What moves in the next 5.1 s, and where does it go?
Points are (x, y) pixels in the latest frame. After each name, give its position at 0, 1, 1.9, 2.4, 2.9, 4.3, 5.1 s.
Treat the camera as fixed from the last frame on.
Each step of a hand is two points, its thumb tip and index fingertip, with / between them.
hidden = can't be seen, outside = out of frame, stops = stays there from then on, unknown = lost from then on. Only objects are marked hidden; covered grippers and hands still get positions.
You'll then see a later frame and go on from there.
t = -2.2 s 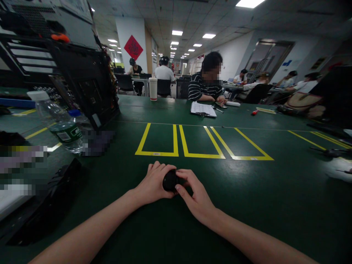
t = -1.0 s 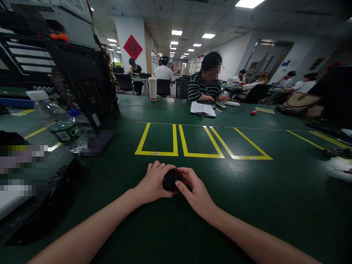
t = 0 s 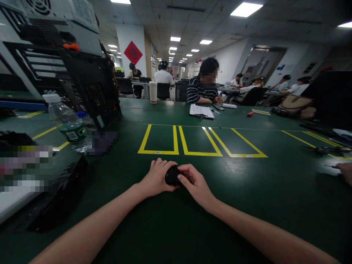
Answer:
right hand: (181, 176)/(178, 170) (179, 179)/(176, 171) (178, 181)/(177, 173) (178, 180)/(175, 173) (178, 179)/(176, 170) (178, 183)/(177, 172) (180, 179)/(178, 173)

